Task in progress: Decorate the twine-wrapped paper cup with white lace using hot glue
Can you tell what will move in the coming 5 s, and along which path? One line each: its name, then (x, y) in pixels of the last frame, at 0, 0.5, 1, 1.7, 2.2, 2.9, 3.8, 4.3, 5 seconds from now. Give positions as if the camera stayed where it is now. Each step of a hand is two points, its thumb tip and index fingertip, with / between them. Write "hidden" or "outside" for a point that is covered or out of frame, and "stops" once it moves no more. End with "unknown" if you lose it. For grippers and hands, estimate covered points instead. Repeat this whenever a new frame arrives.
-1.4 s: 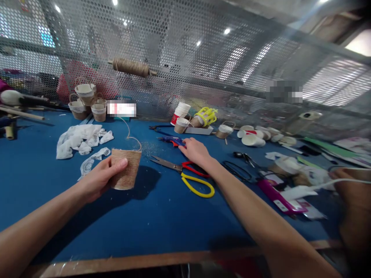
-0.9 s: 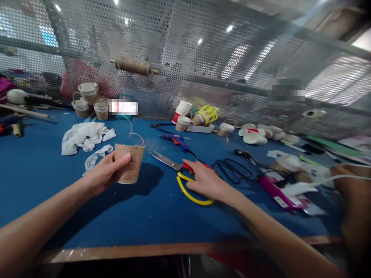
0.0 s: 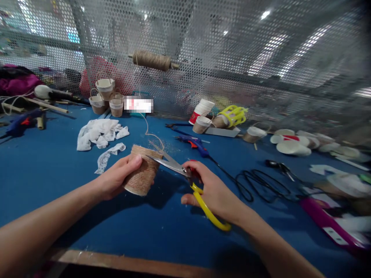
twine-wrapped paper cup: (143, 171) (145, 176) (147, 181) (148, 177) (150, 178) (154, 185) (150, 179) (147, 168) (148, 170)
blue hot glue gun: (195, 143) (195, 143) (195, 143) (195, 143) (195, 143) (195, 143) (194, 141) (204, 138) (200, 168)
strand of jute twine: (147, 128) (150, 129) (149, 130) (132, 129) stops
left hand: (144, 155)/(153, 166) (147, 159)/(157, 166) (154, 166)/(161, 169) (153, 165)/(156, 166) (157, 180)/(154, 164) (164, 190)/(158, 170) (154, 175)/(155, 163) (155, 182)/(150, 159) (156, 171)/(153, 161)
right hand: (177, 195)/(182, 172) (175, 192)/(183, 170) (170, 192)/(180, 169) (175, 183)/(183, 173) (191, 175)/(188, 166) (168, 172)/(168, 181) (190, 144)/(194, 144) (203, 153)/(204, 152) (189, 182)/(181, 181)

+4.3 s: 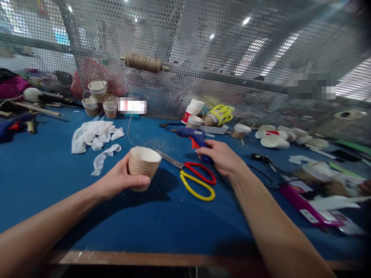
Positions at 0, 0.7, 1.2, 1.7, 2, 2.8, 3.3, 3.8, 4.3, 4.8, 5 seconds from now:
blue hot glue gun: (195, 136) (192, 163) (197, 167) (198, 166) (197, 166) (198, 167) (198, 165) (195, 168) (203, 153) (196, 145) (194, 146)
left hand: (151, 179)/(146, 158) (151, 168)/(148, 159) (152, 170)/(146, 157) (152, 169)/(146, 157) (151, 170)/(145, 156) (152, 170)/(142, 153) (151, 169)/(143, 153) (151, 168)/(146, 155) (149, 169)/(144, 154) (146, 167)/(141, 149) (139, 160)/(146, 153)
right hand: (195, 150)/(196, 149) (183, 177)/(175, 177) (182, 176)/(181, 177) (183, 176)/(181, 177) (184, 175)/(180, 176) (184, 177)/(181, 178) (184, 175)/(181, 178) (183, 176)/(182, 185) (189, 164)/(197, 178) (194, 147)/(196, 145) (196, 148)/(200, 146)

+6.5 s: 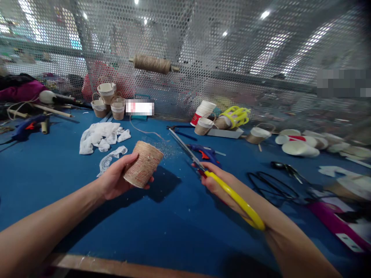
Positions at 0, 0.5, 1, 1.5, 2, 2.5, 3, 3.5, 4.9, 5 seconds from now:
twine-wrapped paper cup: (143, 164) (133, 151) (144, 170) (148, 175) (149, 178) (150, 175) (154, 181) (151, 177) (155, 181) (155, 183)
scissors with red and yellow handles: (204, 171) (199, 172) (194, 174) (193, 178) (195, 181) (199, 184) (202, 179) (190, 189) (194, 186) (198, 186)
left hand: (138, 153)/(152, 159) (126, 141)/(142, 147) (139, 156)/(155, 162) (146, 163)/(158, 168) (146, 166)/(157, 168) (155, 176)/(156, 163) (159, 197)/(158, 166) (157, 191)/(150, 160) (159, 196)/(156, 163) (157, 193)/(159, 165)

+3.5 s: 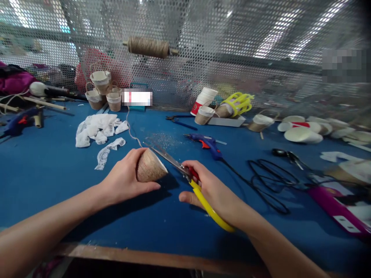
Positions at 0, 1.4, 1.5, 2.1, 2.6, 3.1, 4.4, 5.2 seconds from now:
twine-wrapped paper cup: (151, 168) (154, 172) (155, 173) (147, 157) (147, 157) (147, 157) (147, 157) (152, 161)
scissors with red and yellow handles: (190, 178) (195, 175) (199, 174) (198, 174) (196, 171) (200, 160) (201, 160) (192, 155)
strand of jute twine: (129, 127) (129, 127) (129, 127) (129, 127) (128, 115) (139, 118) (136, 122) (136, 122)
left hand: (157, 181)/(149, 151) (158, 186)/(155, 154) (157, 184)/(158, 156) (146, 141)/(148, 128) (134, 115)/(133, 122) (154, 118)/(148, 119) (126, 121)/(115, 127) (157, 177)/(151, 155)
right hand: (175, 192)/(178, 170) (181, 183)/(183, 170) (184, 181)/(185, 168) (183, 185)/(186, 167) (183, 181)/(187, 168) (185, 172)/(194, 153) (189, 166)/(197, 157) (148, 170)/(166, 132)

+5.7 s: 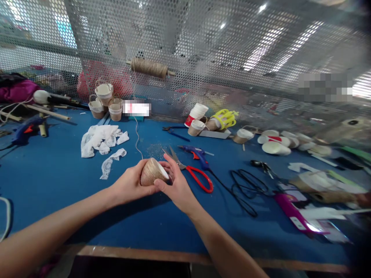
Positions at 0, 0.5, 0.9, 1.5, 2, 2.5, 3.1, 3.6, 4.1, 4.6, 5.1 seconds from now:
twine-wrapped paper cup: (154, 173) (151, 174) (147, 174) (154, 164) (155, 163) (153, 166) (158, 153) (150, 146) stops
white lace strip: (111, 160) (111, 160) (111, 160) (113, 158) (111, 159) (112, 152) (118, 151) (113, 151) stops
left hand: (158, 187)/(154, 165) (153, 188)/(152, 159) (153, 188)/(149, 161) (116, 156)/(114, 153) (111, 144)/(112, 145) (115, 141)/(114, 146) (119, 158)/(116, 163) (147, 213)/(145, 180) (145, 204)/(135, 172) (155, 206)/(141, 171) outside/(264, 263)
right hand: (153, 180)/(161, 156) (160, 175)/(161, 180) (156, 179)/(159, 182) (161, 172)/(160, 175) (161, 170)/(157, 171) (159, 169)/(154, 169) (163, 152)/(159, 154) (161, 150)/(162, 142) (185, 182)/(183, 167) (194, 172)/(188, 161) (195, 171)/(189, 161)

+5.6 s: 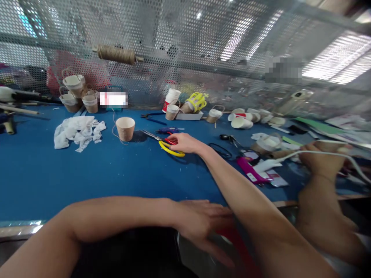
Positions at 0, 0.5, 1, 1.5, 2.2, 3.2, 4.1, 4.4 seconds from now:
twine-wrapped paper cup: (125, 129) (125, 129) (125, 129) (125, 129) (125, 129) (124, 127) (126, 152) (123, 154)
white lace strip: (90, 138) (90, 138) (90, 138) (90, 138) (90, 138) (90, 138) (96, 129) (102, 126)
left hand: (225, 253)/(235, 213) (227, 270)/(233, 238) (221, 277)/(234, 238) (164, 154)/(162, 154) (173, 172)/(165, 178) (126, 141)/(117, 117) (94, 135)/(95, 137) (101, 127)/(98, 130)
right hand: (170, 147)/(166, 141) (170, 149)/(166, 141) (170, 149)/(165, 142) (169, 150)/(164, 143) (168, 154)/(164, 146) (126, 128)/(127, 130) (137, 144)/(136, 149) (133, 147)/(130, 147)

